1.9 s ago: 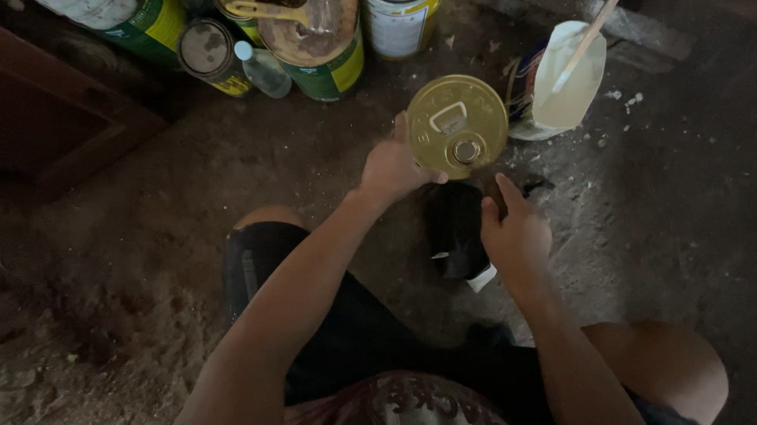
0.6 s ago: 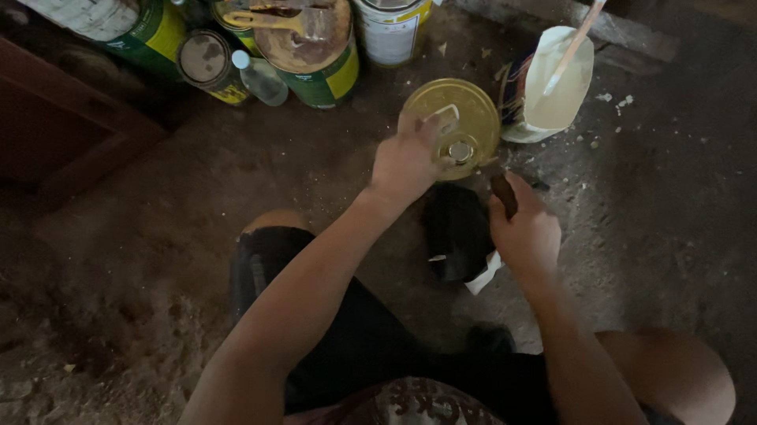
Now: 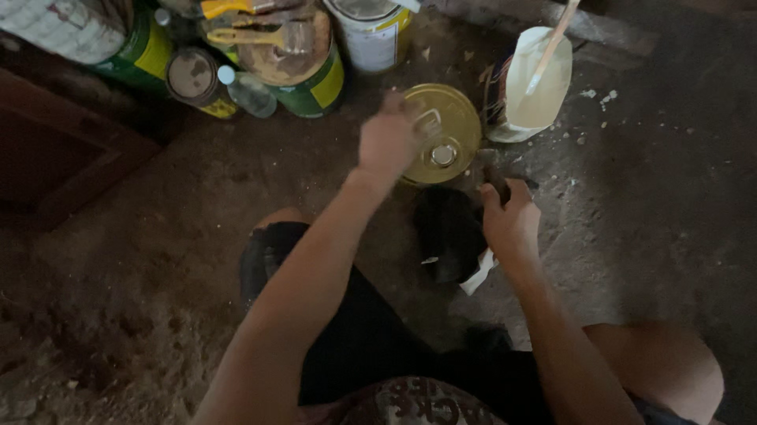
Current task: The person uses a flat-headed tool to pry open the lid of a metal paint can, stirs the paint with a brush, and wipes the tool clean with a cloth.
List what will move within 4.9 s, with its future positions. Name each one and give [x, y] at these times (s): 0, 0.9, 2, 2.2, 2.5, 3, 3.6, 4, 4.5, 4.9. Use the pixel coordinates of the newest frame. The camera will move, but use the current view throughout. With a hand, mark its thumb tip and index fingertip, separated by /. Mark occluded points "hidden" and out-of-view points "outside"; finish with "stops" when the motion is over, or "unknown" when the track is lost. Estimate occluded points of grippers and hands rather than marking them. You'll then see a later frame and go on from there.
wooden-handled scraper: [497, 179] [514, 178] [510, 194] hidden hidden hidden hidden hidden hidden hidden
small silver spout seal: [442, 155] [442, 155] [448, 141] [444, 130] [433, 90] outside outside outside stops
cut white plastic paint container: [531, 85] [531, 85] [531, 85] [531, 85] [531, 85] [531, 85] [531, 85] [531, 85] [514, 91] [517, 86]
left hand: [414, 128]/[412, 110] [439, 128]/[438, 140] [447, 148]/[443, 133] [445, 135]/[437, 127] [436, 106]/[431, 91] outside outside [408, 172]/[435, 154] [410, 167]/[421, 159] [410, 174]/[428, 158]
right hand: [486, 186]/[497, 181] [510, 195]/[525, 178] [507, 209]/[520, 186] [499, 221]/[511, 203] [518, 203]/[525, 188] [519, 197]/[520, 181] [483, 166]/[489, 154] [580, 92]/[580, 107] [539, 102]/[532, 111] [452, 144]/[453, 136]

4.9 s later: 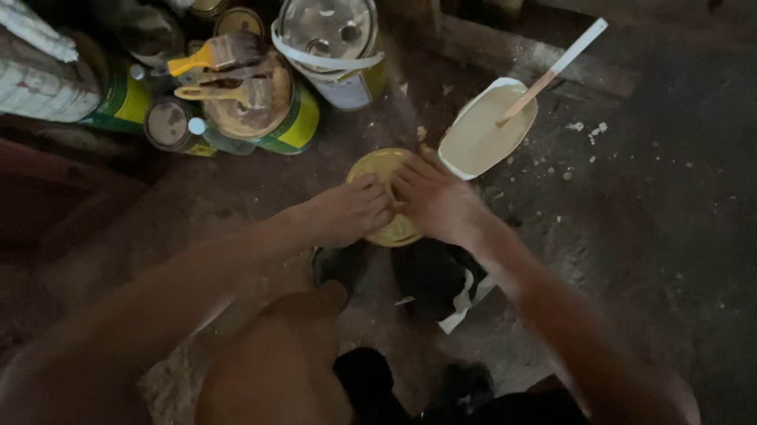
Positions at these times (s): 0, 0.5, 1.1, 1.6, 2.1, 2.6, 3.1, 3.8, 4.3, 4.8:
green metal can with gold top: [388, 197] [399, 195] [395, 200] [395, 198] [397, 209] [475, 245] [588, 196] [565, 177] stops
black cloth with white band: [438, 281] [446, 265] [427, 255] [438, 260] [444, 299] [443, 283] stops
left hand: [369, 227]/[387, 211] [367, 227]/[386, 214] [368, 234]/[386, 217] [363, 228]/[391, 217] [363, 253]/[389, 231] [509, 321]/[482, 266] [674, 259]/[637, 219] [610, 197]/[586, 173] [606, 194]/[577, 169] [610, 191]/[575, 159]
right hand: [408, 201]/[406, 193] [453, 273]/[453, 256] [434, 223]/[433, 201] [428, 300]/[436, 285] [465, 322]/[459, 297] [534, 243]/[541, 232] [629, 222]/[620, 209] [585, 214]/[603, 193] [636, 191]/[616, 210] [640, 191]/[622, 210]

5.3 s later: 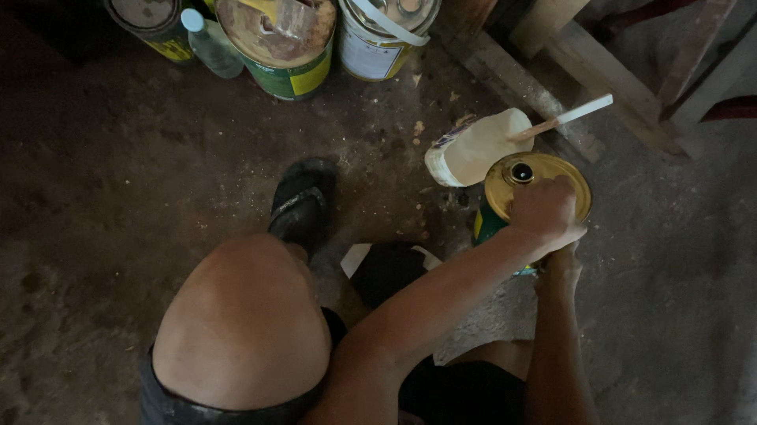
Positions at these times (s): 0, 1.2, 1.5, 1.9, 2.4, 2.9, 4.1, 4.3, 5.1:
green metal can with gold top: [533, 204] [542, 200] [591, 192] [614, 171] [589, 178] [520, 213] [381, 189] [378, 187] [374, 183]
small silver spout seal: [410, 2] [410, 2] [410, 2] [410, 2] [410, 2] [410, 2] [410, 2] [405, 1] [395, 166]
left hand: [576, 232]/[560, 199] [583, 232]/[576, 207] [703, 247]/[691, 225] [736, 233]/[715, 221] [707, 215]/[677, 232] [517, 268]/[507, 241] [380, 229]/[395, 218] [378, 226]/[391, 209] [371, 223]/[388, 207]
right hand: [582, 235]/[552, 248] [575, 232]/[549, 244] [570, 236]/[550, 249] [573, 225]/[561, 241] [534, 218]/[532, 230] [540, 229]/[533, 228] [425, 17]/[437, 6] [405, 3]/outside [398, 185]/[405, 160]

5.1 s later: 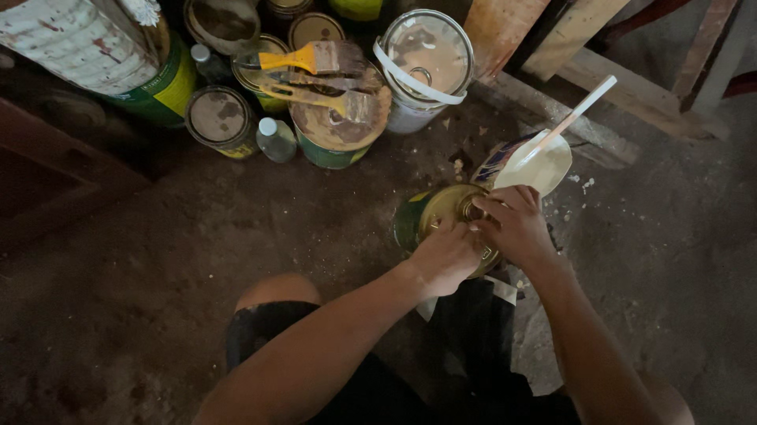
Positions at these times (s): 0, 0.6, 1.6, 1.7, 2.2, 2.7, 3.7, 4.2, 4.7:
green metal can with gold top: [452, 228] [454, 231] [454, 227] [451, 226] [447, 221] [463, 229] [533, 143] [514, 125] [513, 127]
small gold cap: [420, 78] [420, 78] [489, 168] [477, 199] [473, 210] [557, 111] stops
cut white plastic paint container: [529, 165] [529, 165] [529, 165] [529, 165] [529, 165] [529, 165] [552, 181] [558, 187] [558, 187]
wooden stirring stick with white end: [568, 120] [568, 120] [568, 120] [568, 120] [568, 120] [568, 120] [568, 120] [568, 120] [580, 172]
left hand: [459, 266]/[470, 247] [463, 264]/[465, 253] [457, 269]/[468, 258] [457, 268]/[469, 254] [460, 263]/[467, 250] [453, 267]/[464, 252] [495, 177]/[516, 156] [482, 166]/[507, 130] [495, 352]/[483, 330]
right hand: [475, 225]/[478, 202] [477, 227]/[485, 206] [477, 173]/[495, 152] [471, 209]/[491, 186] [477, 216]/[476, 200] [584, 168]/[598, 160] [556, 199]/[549, 200] [608, 187]/[612, 185] [603, 168]/[604, 165]

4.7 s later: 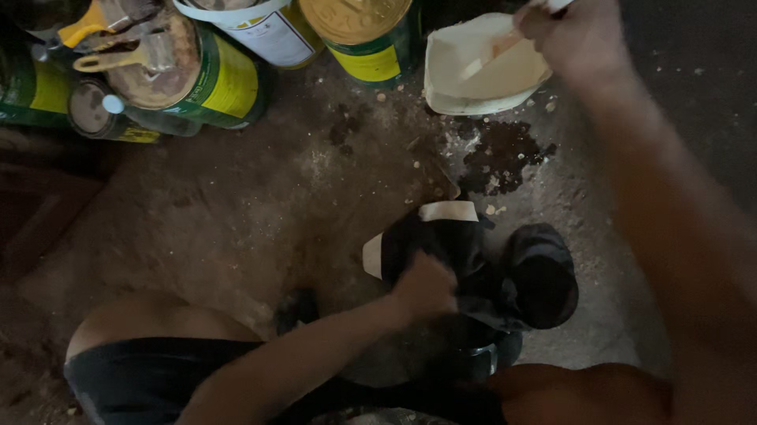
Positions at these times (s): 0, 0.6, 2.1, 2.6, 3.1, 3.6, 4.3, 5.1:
wooden-handled scraper: [438, 175] [457, 219] outside stops
wooden stirring stick with white end: [518, 35] [585, 35] [612, 26] [583, 40] [555, 50] [557, 35] [550, 39] [609, 19]
black cloth with white band: [432, 254] [429, 277] [604, 139] stops
left hand: [454, 297]/[441, 273] [438, 215]/[447, 200] [383, 254]/[402, 224] [382, 229]/[400, 196] [383, 225]/[389, 199] [380, 227]/[382, 205] [375, 228]/[380, 204] [380, 230]/[388, 206]
right hand: [532, 15]/[536, 9] [478, 315]/[448, 287] [567, 31]/[573, 26] [557, 34]/[554, 37] [528, 54]/[533, 49] [532, 40]/[534, 37] [523, 43]/[526, 39] [574, 29]/[573, 28]

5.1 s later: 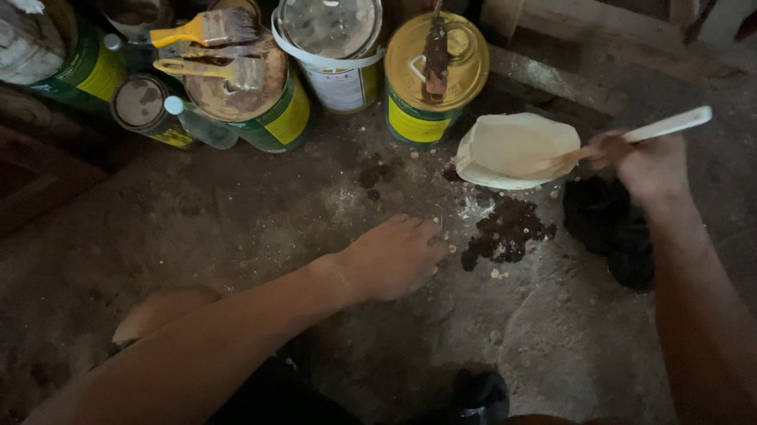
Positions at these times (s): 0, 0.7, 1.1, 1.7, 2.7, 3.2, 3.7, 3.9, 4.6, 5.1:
wooden stirring stick with white end: [621, 139] [595, 141] [629, 130] [598, 145] [597, 148] [609, 144] [612, 144] [646, 131] [606, 141] [637, 131]
left hand: [427, 273]/[437, 251] [423, 275]/[428, 258] [423, 276]/[431, 258] [423, 275]/[435, 253] [420, 267]/[420, 253] [424, 267]/[423, 253] [416, 272]/[414, 259] stops
right hand: [598, 140]/[596, 139] [583, 141]/[582, 137] [607, 133]/[603, 130] [585, 149]/[584, 148] [586, 144]/[585, 140] [592, 144]/[592, 141] [587, 146]/[587, 145] [618, 134]/[615, 134] [586, 138]/[584, 137] [602, 136]/[598, 135]

